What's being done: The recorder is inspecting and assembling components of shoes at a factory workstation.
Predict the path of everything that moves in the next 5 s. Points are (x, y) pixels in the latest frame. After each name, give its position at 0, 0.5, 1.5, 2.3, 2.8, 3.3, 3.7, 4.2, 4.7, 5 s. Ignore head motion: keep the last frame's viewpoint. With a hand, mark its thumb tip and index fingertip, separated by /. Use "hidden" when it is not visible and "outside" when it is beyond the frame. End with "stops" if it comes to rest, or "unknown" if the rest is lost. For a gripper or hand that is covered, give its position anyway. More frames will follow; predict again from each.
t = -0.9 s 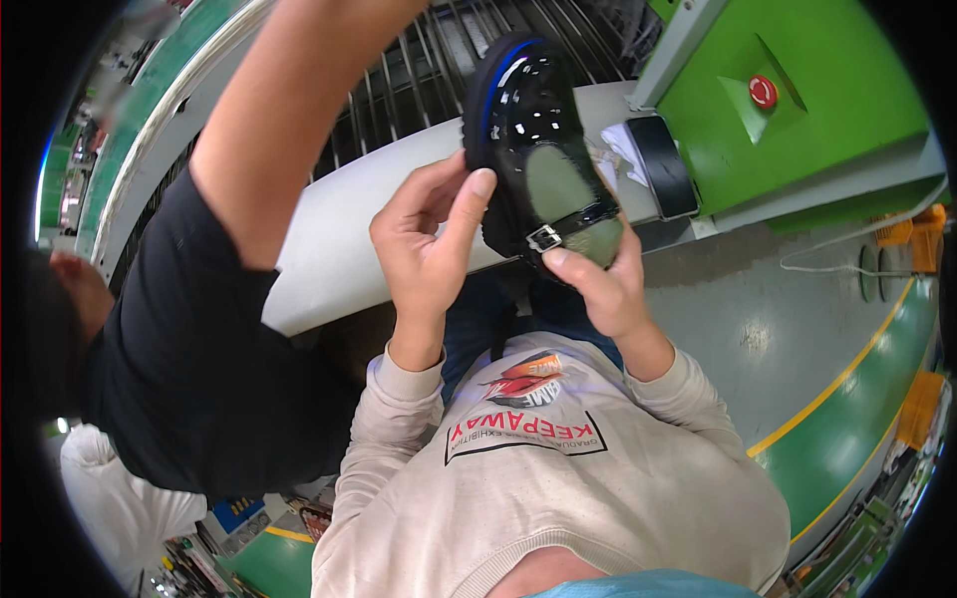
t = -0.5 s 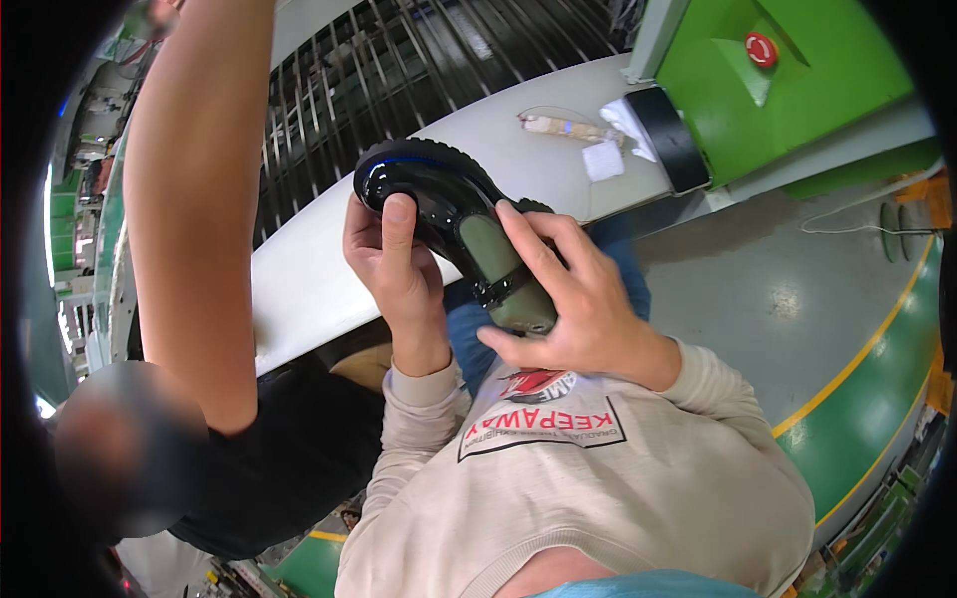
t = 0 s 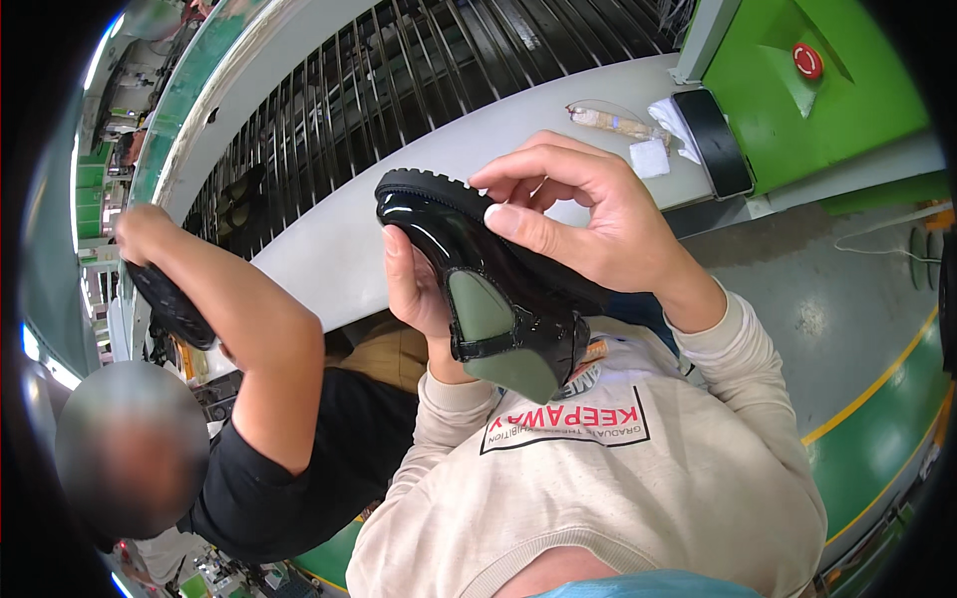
black patent shoe on green last: (481, 277) (472, 282) (484, 243) (445, 190) (443, 197) (505, 176) (489, 178) (434, 180) (485, 179) (470, 184)
smartphone: (713, 142) (713, 142) (713, 142) (713, 142) (713, 142) (703, 131) (697, 125) (730, 105) hidden hidden
left hand: (373, 232)/(435, 186) (368, 234)/(435, 183) (438, 186)/(441, 134) (371, 149)/(322, 127) (373, 132)/(356, 106) (560, 223)/(454, 120) (524, 216)/(437, 158) (478, 202)/(392, 167) (513, 216)/(441, 170) (505, 218)/(427, 175)
right hand: (501, 224)/(484, 183) (490, 228)/(461, 184) (483, 131)/(504, 145) (520, 281)/(536, 196) (532, 263)/(516, 179) (520, 166)/(499, 108) (694, 158)/(703, 87) (717, 140)/(747, 68) unknown

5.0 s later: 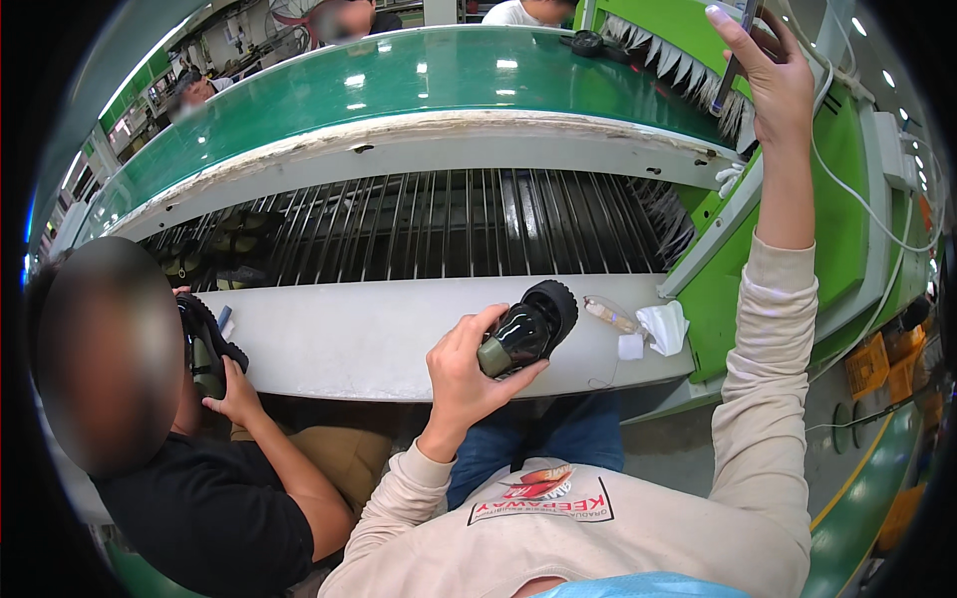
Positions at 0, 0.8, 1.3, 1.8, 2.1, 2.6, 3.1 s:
black patent shoe on green last: (528, 327) (535, 323) (515, 329) (499, 339) (468, 335) (535, 335) (543, 348)
smartphone: (736, 57) (750, 85) (675, 261) (658, 325) (654, 318) (673, 334) (673, 334)
left hand: (538, 360)/(505, 309) (547, 354)/(516, 302) (528, 361)/(491, 307) (512, 372)/(470, 308) (477, 356)/(443, 299) (535, 370)/(496, 302) (549, 387)/(524, 321)
right hand: (719, 17)/(744, 2) (740, 52)/(761, 33) (654, 273)/(688, 236) (643, 337)/(677, 305) (629, 328)/(662, 300) (600, 303)/(559, 284) (594, 317)/(547, 301)

